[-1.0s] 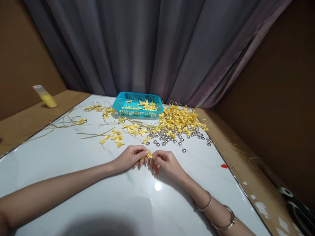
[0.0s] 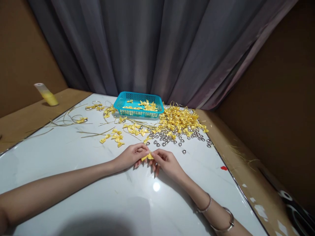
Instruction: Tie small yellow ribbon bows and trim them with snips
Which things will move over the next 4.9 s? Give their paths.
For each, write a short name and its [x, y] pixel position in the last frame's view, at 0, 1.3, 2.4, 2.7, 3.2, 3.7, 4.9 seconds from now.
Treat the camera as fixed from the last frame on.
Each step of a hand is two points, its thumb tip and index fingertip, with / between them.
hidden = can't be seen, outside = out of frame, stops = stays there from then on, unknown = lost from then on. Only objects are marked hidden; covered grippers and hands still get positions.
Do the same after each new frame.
yellow ribbon bow with gold cord: [148, 157] [150, 149] [150, 150] [149, 149] [147, 149] [149, 152] [153, 155]
right hand: [151, 152]/[150, 160] [157, 155]/[154, 158] [155, 157]/[152, 163] [154, 157]/[150, 163] [154, 159]/[150, 163] [153, 158]/[150, 162] [156, 152]/[159, 145]

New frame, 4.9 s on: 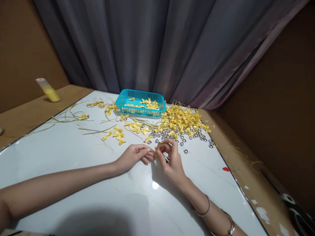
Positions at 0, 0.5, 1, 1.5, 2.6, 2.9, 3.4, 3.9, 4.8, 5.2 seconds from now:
black thread snips: [167, 159] [167, 159] [167, 159] [171, 165] [159, 150] [159, 150] [165, 147] [164, 151] [172, 150] [174, 147]
left hand: [152, 148]/[154, 152] [153, 149]/[146, 158] [151, 147]/[151, 147] [151, 148]/[151, 153] [151, 149]/[152, 152] [150, 149]/[151, 152] [151, 150]/[152, 156] [152, 152]/[151, 157] [153, 157]/[151, 162] [153, 157]/[150, 163]
right hand: [158, 151]/[162, 144] [161, 144]/[162, 150] [155, 151]/[157, 151] [165, 159]/[172, 157] [157, 151]/[160, 161] [157, 152]/[159, 160] [163, 144]/[165, 153] [162, 151]/[164, 158] [165, 144]/[165, 151] [170, 141]/[175, 150]

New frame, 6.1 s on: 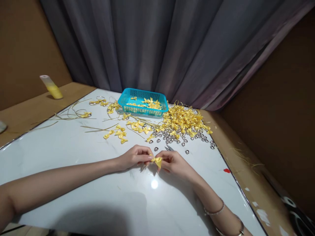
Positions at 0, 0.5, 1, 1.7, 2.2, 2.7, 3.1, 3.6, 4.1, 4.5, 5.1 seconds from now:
yellow ribbon bow with gold cord: [157, 161] [158, 160] [156, 164] [154, 160] [157, 159] [157, 162] [157, 165] [156, 167] stops
left hand: [155, 157]/[151, 162] [156, 158]/[151, 163] [155, 161]/[148, 165] [154, 156]/[147, 161] [156, 154]/[151, 162] [157, 159]/[153, 167] [157, 163]/[152, 171] [157, 165]/[151, 173] stops
right hand: [156, 162]/[153, 163] [169, 150]/[165, 156] [177, 146]/[172, 151] [166, 145]/[164, 149] [157, 157]/[159, 154] [168, 142]/[167, 142] [171, 139]/[170, 140] [173, 140]/[173, 137] [168, 148]/[165, 149] [170, 152]/[165, 157] [168, 153]/[162, 156]

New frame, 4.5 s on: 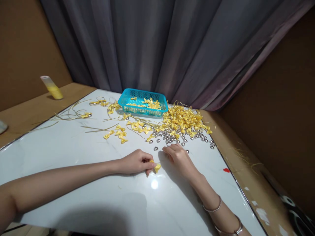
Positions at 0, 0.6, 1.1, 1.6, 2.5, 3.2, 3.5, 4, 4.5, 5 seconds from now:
yellow ribbon bow with gold cord: [156, 167] [156, 167] [157, 167] [156, 166] [156, 152] [153, 143] [152, 140] [150, 138] [151, 140] [151, 141]
small silver bell: [156, 149] [156, 149] [150, 150] [152, 148] hidden hidden [150, 146] hidden hidden hidden
left hand: [156, 165]/[151, 173] [157, 165]/[152, 173] [157, 165]/[152, 173] [156, 165]/[150, 174] [156, 152]/[156, 161] [152, 145]/[153, 151] [151, 142]/[152, 147] [150, 138]/[149, 146] [150, 140]/[148, 148] [151, 141]/[148, 149]
right hand: [170, 152]/[165, 157] [168, 153]/[162, 156] [153, 159]/[149, 152] [157, 152]/[156, 153] [174, 121]/[174, 125] [162, 157]/[162, 160] [156, 150]/[156, 155] [152, 146]/[155, 148] [151, 145]/[154, 151] [148, 147]/[154, 152]

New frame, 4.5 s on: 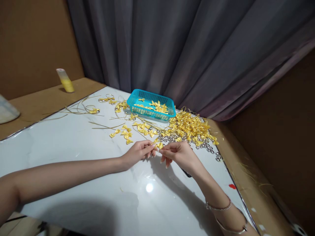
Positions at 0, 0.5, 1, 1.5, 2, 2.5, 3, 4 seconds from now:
left hand: [158, 145]/[154, 152] [158, 146]/[154, 154] [156, 149]/[154, 157] [154, 150]/[152, 158] [153, 150]/[152, 158] [153, 147]/[151, 154] [153, 149]/[151, 157] [156, 152]/[157, 158]
right hand: [158, 150]/[161, 157] [155, 152]/[161, 158] [156, 154]/[161, 160] [157, 153]/[158, 160] [157, 152]/[155, 161] [157, 154]/[155, 153] [155, 149]/[159, 149] [162, 140]/[165, 153]

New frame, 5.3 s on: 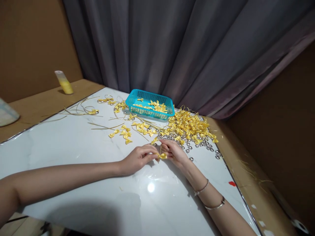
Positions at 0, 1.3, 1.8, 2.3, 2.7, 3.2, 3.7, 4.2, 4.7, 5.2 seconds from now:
yellow ribbon bow with gold cord: [162, 156] [160, 149] [157, 145] [157, 146] [157, 145] [157, 143] [159, 146] [160, 151] [162, 153] [154, 152]
small silver bell: hidden [161, 151] hidden hidden hidden [156, 149] [156, 151] [159, 156] [158, 158] hidden
left hand: [159, 155]/[159, 163] [158, 150]/[158, 158] [157, 147]/[158, 154] [156, 147]/[157, 154] [157, 147]/[157, 154] [156, 145]/[154, 152] [158, 146]/[154, 153] [160, 151]/[156, 157] [159, 152]/[157, 159] [158, 146]/[159, 154]
right hand: [159, 139]/[169, 149] [178, 130]/[184, 139] [159, 147]/[162, 155] [158, 146]/[162, 152] [156, 149]/[162, 155] [157, 154]/[156, 156] [158, 152]/[160, 159] [162, 155]/[160, 157] [163, 164]/[167, 161] [154, 159]/[155, 161]

